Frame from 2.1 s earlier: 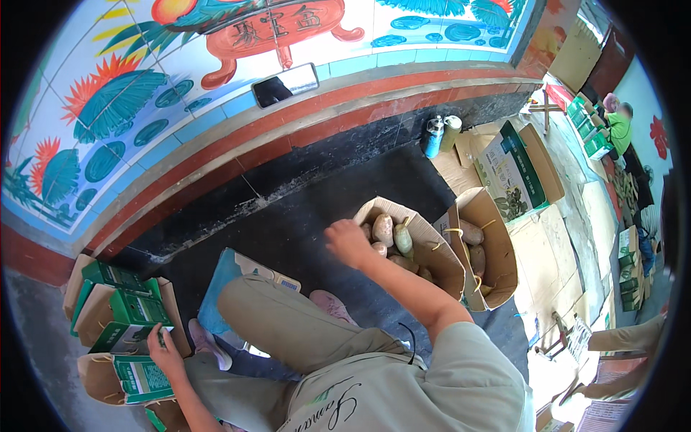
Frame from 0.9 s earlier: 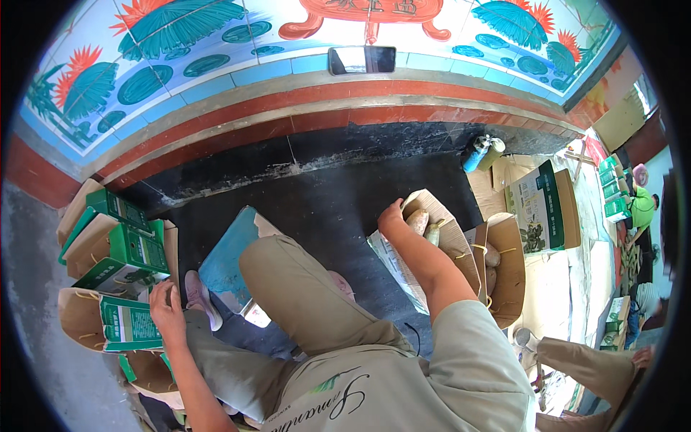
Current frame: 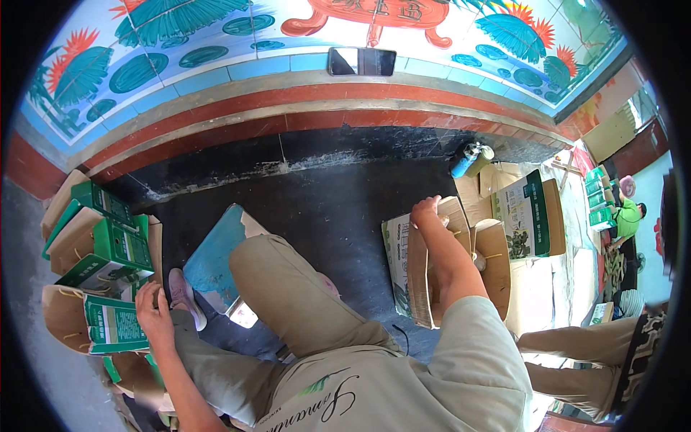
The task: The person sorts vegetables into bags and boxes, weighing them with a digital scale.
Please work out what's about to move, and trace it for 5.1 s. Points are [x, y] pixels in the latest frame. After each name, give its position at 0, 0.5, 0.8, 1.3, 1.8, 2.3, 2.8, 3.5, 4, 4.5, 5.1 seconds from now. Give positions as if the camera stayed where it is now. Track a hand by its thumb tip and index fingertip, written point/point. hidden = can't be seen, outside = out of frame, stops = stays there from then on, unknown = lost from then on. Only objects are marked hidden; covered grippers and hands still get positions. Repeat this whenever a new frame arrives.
open green cardboard box with yellow handles: [135, 378] [135, 378] [135, 378] [135, 378] [146, 383] [150, 379] [151, 382] outside hidden [114, 257] [190, 261]
left hand: [160, 294]/[158, 288] [159, 292]/[154, 288] [158, 289]/[154, 286] [136, 325]/[129, 322] [177, 378]/[166, 378] [181, 382]/[179, 379] [180, 391]/[179, 389] unknown
right hand: [419, 221]/[422, 211] [369, 229]/[369, 218] [293, 197]/[292, 191] [248, 230]/[247, 222] [248, 228]/[247, 220] [251, 229]/[249, 219] [248, 229]/[247, 221] [246, 234]/[249, 226] [248, 234]/[250, 225] [275, 207]/[277, 198] [273, 224]/[262, 200]

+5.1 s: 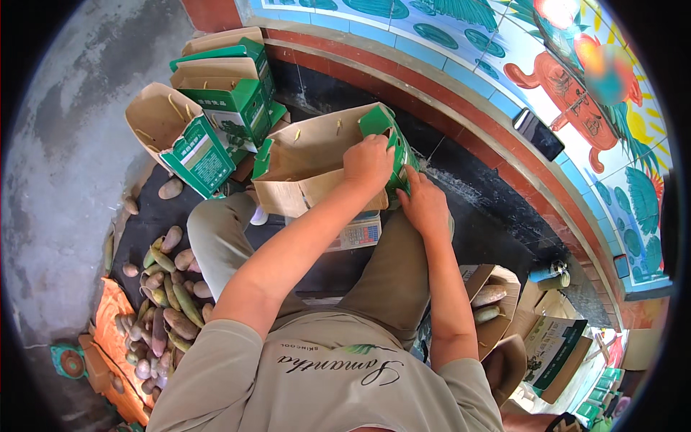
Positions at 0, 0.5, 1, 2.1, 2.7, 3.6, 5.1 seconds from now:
open green cardboard box with yellow handles: [329, 162] [342, 167] [309, 174] [319, 178] [307, 179] [285, 179] [303, 178]
left hand: [394, 150]/[384, 151] [334, 207]/[328, 183] [333, 206]/[327, 198] [358, 215]/[350, 208] [349, 218]/[343, 200] [223, 254]/[220, 252] [230, 344]/[213, 336]
right hand: [405, 192]/[413, 169] [413, 187]/[426, 171] [419, 194]/[425, 180] [257, 229]/[271, 227] [268, 212]/[289, 212] [327, 221]/[319, 203] [327, 218]/[323, 205]

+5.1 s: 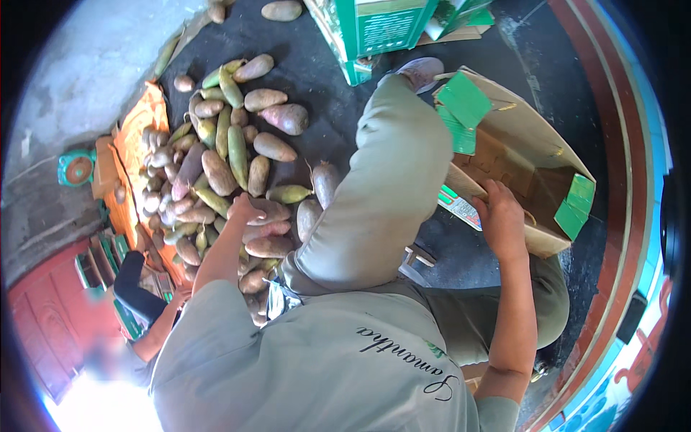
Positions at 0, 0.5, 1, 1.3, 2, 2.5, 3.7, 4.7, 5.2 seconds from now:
open green cardboard box with yellow handles: [514, 164] [513, 168] [513, 178] [516, 178] [520, 169] [521, 166] [516, 164] [517, 165] [511, 168]
long purplish-brown radish: [266, 212] [250, 150] [548, 394] [557, 208] hidden hidden hidden hidden [478, 153]
thick brown radish: [270, 247] [270, 247] [270, 247] [270, 247] [270, 247] hidden [270, 248] [276, 240] [218, 123]
left hand: [264, 218]/[248, 198] [246, 164]/[211, 145] [484, 152]/[429, 61] [538, 156]/[510, 100] [502, 170]/[489, 146] [554, 189]/[556, 176] [266, 249]/[273, 232] [271, 236]/[264, 230] [205, 158]/[190, 147]
right hand: [481, 202]/[489, 186] [476, 196]/[483, 185] [471, 191]/[481, 180] [470, 193]/[479, 182] [475, 188]/[482, 182] [481, 183]/[483, 177] [486, 186]/[490, 175] [483, 188]/[488, 177] [473, 190]/[484, 181]

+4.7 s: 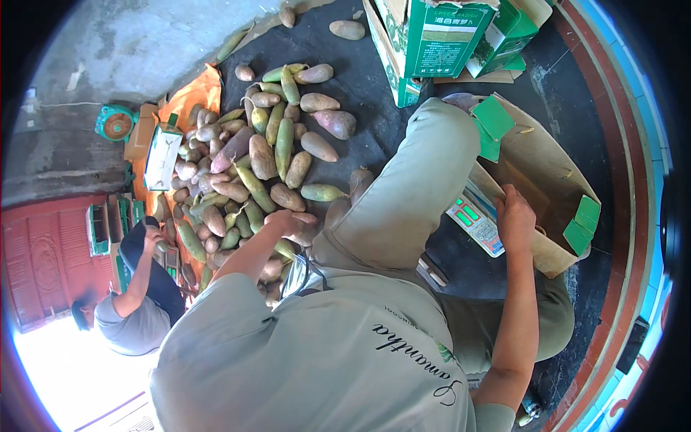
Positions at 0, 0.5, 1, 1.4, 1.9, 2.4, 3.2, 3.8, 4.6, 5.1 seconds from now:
open green cardboard box with yellow handles: [533, 184] [528, 188] [532, 201] [534, 186] [535, 186] [537, 181] [539, 178] [539, 179] [535, 186] [533, 189]
thick brown radish: [301, 232] [289, 100] [538, 148] [541, 192] [522, 180] stops
small green radish with a thin root: [322, 192] [322, 192] [322, 192] [322, 192] [322, 192] [322, 192] [316, 194] [314, 193] [329, 100] [543, 84]
left hand: [298, 227]/[292, 221] [273, 122]/[258, 112] [525, 149]/[515, 120] [542, 188]/[538, 163] [468, 99]/[471, 93] [335, 166]/[333, 166] [355, 200]/[353, 195] [352, 180]/[351, 177] [299, 47]/[296, 53] unknown

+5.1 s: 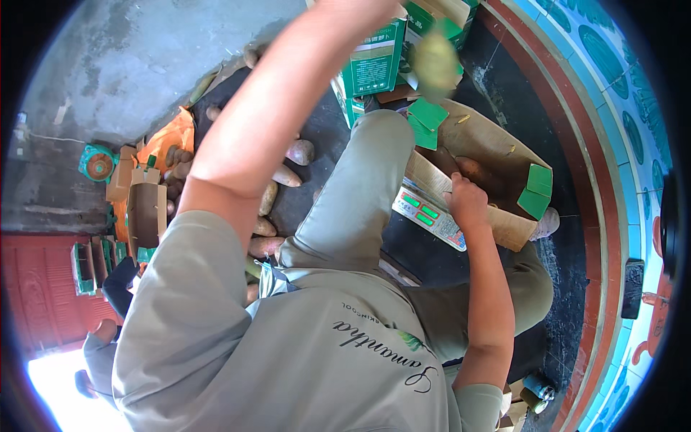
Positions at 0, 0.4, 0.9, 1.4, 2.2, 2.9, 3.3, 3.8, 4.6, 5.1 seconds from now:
open green cardboard box with yellow handles: [479, 173] [479, 174] [484, 166] [485, 162] [484, 159] [484, 165] [479, 171] [483, 178] [482, 167] [483, 166]
small green radish with a thin root: [434, 63] [496, 190] stops
tapered grey-brown radish: [303, 229] [303, 229] [303, 229] [303, 229] [304, 238] [290, 225] [276, 126] [459, 134] [458, 150] [458, 150]
left hand: outside [481, 73]/[481, 70] [294, 161]/[292, 161] [303, 237]/[305, 222] [309, 250]/[317, 228] [299, 233]/[282, 211] [274, 141]/[251, 131] [458, 146]/[444, 101] [287, 175]/[281, 168] [281, 244]/[278, 238]
right hand: [449, 197]/[458, 186] [453, 192]/[459, 185] [458, 194]/[464, 181] [465, 195]/[472, 181] [466, 195]/[469, 182] [459, 194]/[465, 182] [450, 193]/[458, 186] [449, 195]/[457, 187] [457, 194]/[463, 186] [463, 195]/[470, 185]

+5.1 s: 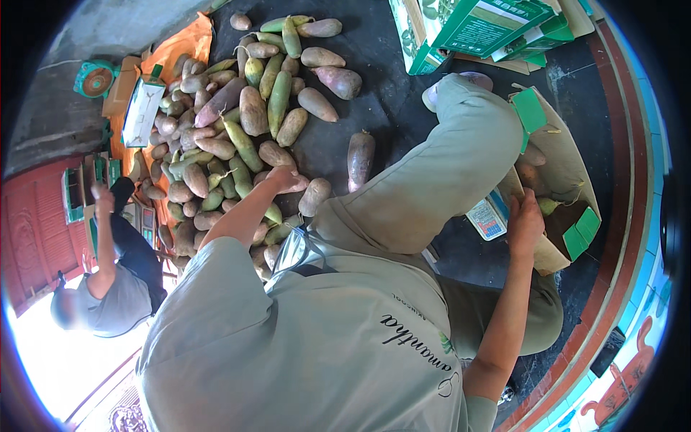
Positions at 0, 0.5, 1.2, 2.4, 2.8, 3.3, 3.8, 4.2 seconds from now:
open green cardboard box with yellow handles: [548, 181] [551, 177] [552, 177] [546, 195] [545, 188] [546, 183] [548, 182] [552, 180]
plump tan radish: [314, 197] [314, 197] [308, 210] [530, 118] [541, 172] [542, 200] stops
left hand: [298, 183]/[295, 174] [320, 197]/[329, 180] [316, 203]/[319, 196] [548, 124]/[514, 88] [567, 169]/[557, 135] [349, 59]/[349, 58] [245, 137]/[239, 138] [240, 135]/[235, 123]

